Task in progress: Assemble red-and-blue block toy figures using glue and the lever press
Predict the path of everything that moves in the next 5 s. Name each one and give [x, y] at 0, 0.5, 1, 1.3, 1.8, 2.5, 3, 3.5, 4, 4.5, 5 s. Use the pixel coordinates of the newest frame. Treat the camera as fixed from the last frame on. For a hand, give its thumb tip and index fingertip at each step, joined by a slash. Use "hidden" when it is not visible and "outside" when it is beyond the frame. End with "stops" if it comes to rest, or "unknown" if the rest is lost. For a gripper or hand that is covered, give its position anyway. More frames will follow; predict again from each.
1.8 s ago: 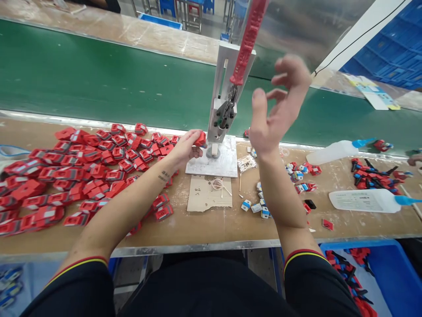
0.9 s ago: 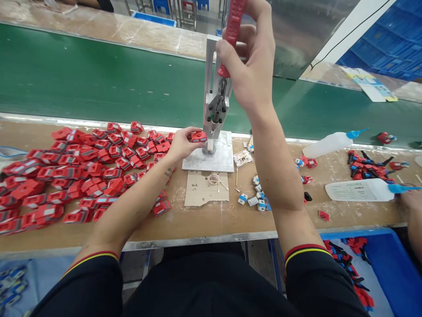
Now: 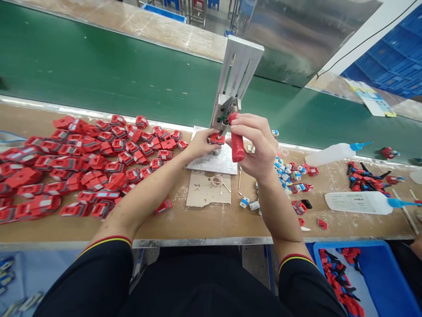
red press lever handle: [237, 139] [235, 141] [231, 145] [225, 146] [223, 140] stops
red toy body block: hidden hidden hidden hidden hidden hidden [174, 166] [197, 171] [198, 178] [203, 184] [203, 187]
thin glue applicator stick: [224, 185] [224, 185] [224, 185] [224, 185] [224, 185] [224, 185] [224, 183] [220, 181] [223, 180] [222, 179] [212, 181]
right hand: [227, 139]/[221, 130] [226, 146]/[221, 138] [233, 154]/[229, 140] [217, 152]/[215, 150] [212, 149]/[214, 148] [241, 172]/[239, 172] [227, 186]/[225, 184] [219, 180]/[216, 183] [224, 177]/[225, 180] [228, 175]/[236, 178] [215, 180]/[222, 184]

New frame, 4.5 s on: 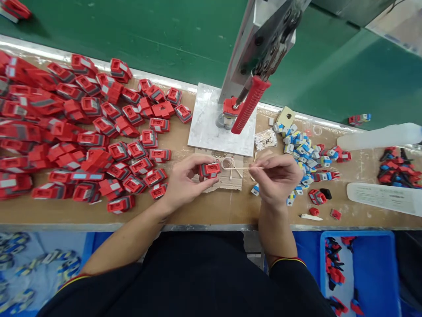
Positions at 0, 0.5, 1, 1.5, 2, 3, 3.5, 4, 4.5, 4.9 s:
red toy body block: [210, 170] [211, 174] [209, 172] [208, 168] [208, 170] [208, 169] [203, 163] [200, 159] [217, 169] [220, 175]
blue-and-white toy block: hidden hidden hidden hidden hidden hidden hidden [291, 136] [259, 177] [237, 183]
thin glue applicator stick: [239, 168] [224, 169] [228, 168] [234, 162] [228, 169] [227, 168] [236, 167] [241, 174] stops
left hand: [220, 178]/[215, 164] [222, 182]/[218, 168] [220, 180]/[218, 166] [217, 175]/[215, 163] [218, 176]/[217, 166] [218, 175]/[216, 167] [211, 169]/[207, 158] [206, 167]/[201, 151] [224, 180]/[223, 161] [229, 193]/[234, 167]
right hand: [250, 165]/[259, 169] [229, 170]/[238, 175] [236, 168]/[242, 176] [234, 161]/[236, 168] [237, 168]/[247, 174] [231, 169]/[241, 176] [238, 167]/[240, 166] [287, 141]/[283, 139] [261, 187]/[266, 176] [229, 190]/[240, 182]

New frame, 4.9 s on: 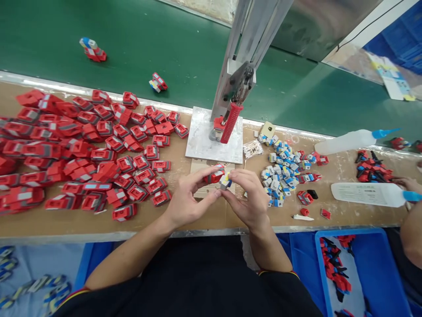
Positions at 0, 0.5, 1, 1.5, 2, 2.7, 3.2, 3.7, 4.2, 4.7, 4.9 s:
red press lever handle: [231, 123] [231, 123] [231, 123] [231, 123] [231, 123] [231, 123] [231, 123] [231, 123] [250, 122] outside outside
red toy body block: [214, 176] [220, 177] [228, 197] [243, 188] [280, 163] [267, 167] [237, 184] [162, 143] [200, 106] [201, 104] [187, 103]
blue-and-white toy block: [226, 180] [224, 186] [231, 213] [246, 204] [280, 176] [266, 181] [234, 202] [167, 156] [206, 116] [206, 113] [193, 114]
red-and-blue block toy figure: [158, 83] [158, 83] [158, 83] [158, 83] [192, 93] [100, 136] [113, 147] stops
left hand: [221, 191]/[224, 169] [223, 191]/[229, 175] [226, 221]/[229, 187] [243, 216]/[255, 181] [193, 91]/[192, 76] [125, 148]/[121, 136] [238, 221]/[246, 176] [166, 159]/[160, 137] [212, 120]/[199, 105] [213, 115]/[200, 103] [199, 116]/[185, 103]
right hand: [221, 188]/[227, 176] [221, 194]/[219, 195] [233, 226]/[235, 185] [248, 217]/[246, 176] [290, 174]/[287, 160] [270, 181]/[270, 163] [229, 214]/[236, 177] [232, 167]/[232, 149] [248, 184]/[244, 143] [337, 38]/outside [248, 118]/[251, 112]

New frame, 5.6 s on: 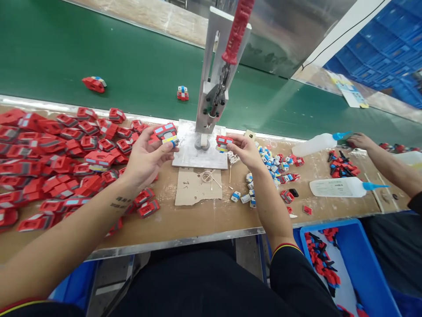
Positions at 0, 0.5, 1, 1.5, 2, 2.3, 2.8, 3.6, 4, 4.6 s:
red press lever handle: [238, 30] [238, 30] [238, 30] [255, 26] [218, 142] [215, 139] [210, 135] stops
red-and-blue block toy figure: [224, 143] [240, 120] [287, 133] stops
red toy body block: [164, 131] [185, 128] [198, 129] [204, 131] [203, 133] stops
blue-and-white toy block: [171, 142] [186, 135] hidden hidden hidden hidden hidden hidden hidden hidden
red toy body block: hidden hidden hidden hidden hidden hidden hidden [143, 130] [180, 172] [191, 194]
left hand: [173, 144]/[164, 128] [191, 140]/[184, 125] [200, 140]/[197, 125] [205, 141]/[204, 127] [206, 142]/[205, 129] [206, 142]/[206, 130] [204, 142]/[206, 134] [147, 122]/[148, 122] [172, 180]/[177, 164] [190, 205]/[196, 191]
right hand: [224, 145]/[222, 138] [237, 121]/[235, 113] [239, 109]/[241, 95] [214, 59]/outside [213, 141]/[207, 130] [205, 146]/[205, 130] [197, 144]/[200, 142] [224, 167]/[219, 166] [204, 194]/[203, 187] [195, 197]/[195, 202]

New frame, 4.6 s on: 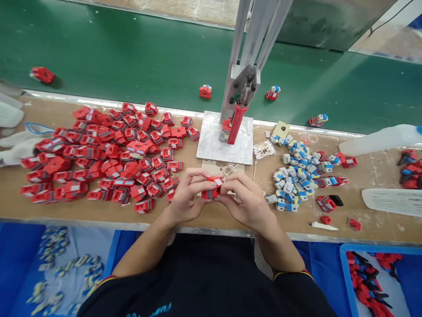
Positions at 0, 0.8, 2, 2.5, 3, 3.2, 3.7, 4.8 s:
thin glue applicator stick: [237, 176] [237, 176] [237, 176] [237, 176] [232, 174] [240, 167] [229, 169] [242, 167]
red toy body block: [212, 188] [210, 194] [206, 150] [211, 163] [213, 164] [214, 164] [219, 172] [215, 169]
left hand: [210, 199]/[218, 186] [210, 204]/[218, 189] [212, 149]/[210, 142] [220, 173]/[211, 159] [220, 171]/[216, 159] [222, 173]/[217, 159] [229, 181]/[223, 167] [225, 178]/[219, 165]
right hand: [215, 192]/[215, 197] [215, 198]/[214, 203] [262, 187]/[262, 181] [243, 172]/[241, 166] [229, 172]/[227, 175] [242, 165]/[246, 168] [237, 167]/[244, 171] [247, 165]/[253, 171]

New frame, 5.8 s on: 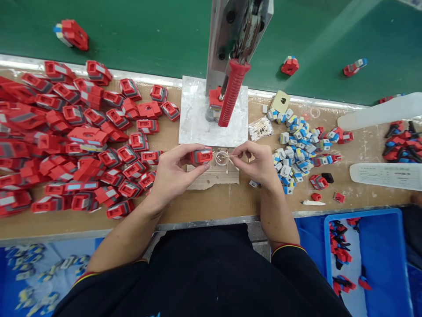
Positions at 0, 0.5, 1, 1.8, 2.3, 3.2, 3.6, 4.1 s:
thin glue applicator stick: [229, 156] [221, 163] [220, 163] [224, 161] [227, 161] [233, 164] stops
red toy body block: [201, 157] [208, 162] [207, 161] [204, 159] [200, 156] [193, 149] [204, 153] [213, 165]
blue-and-white toy block: hidden hidden hidden hidden hidden [276, 180] [271, 181] [246, 171]
left hand: [212, 165]/[207, 149] [213, 169]/[214, 154] [213, 168]/[213, 153] [211, 165]/[210, 152] [210, 164]/[206, 149] [203, 157]/[194, 139] [213, 164]/[203, 144] [222, 176]/[221, 157]
right hand: [232, 155]/[234, 159] [227, 163]/[235, 166] [226, 163]/[234, 166] [228, 160]/[237, 165] [232, 161]/[234, 167] [263, 179]/[261, 174] [262, 186]/[263, 176] [241, 184]/[250, 166]

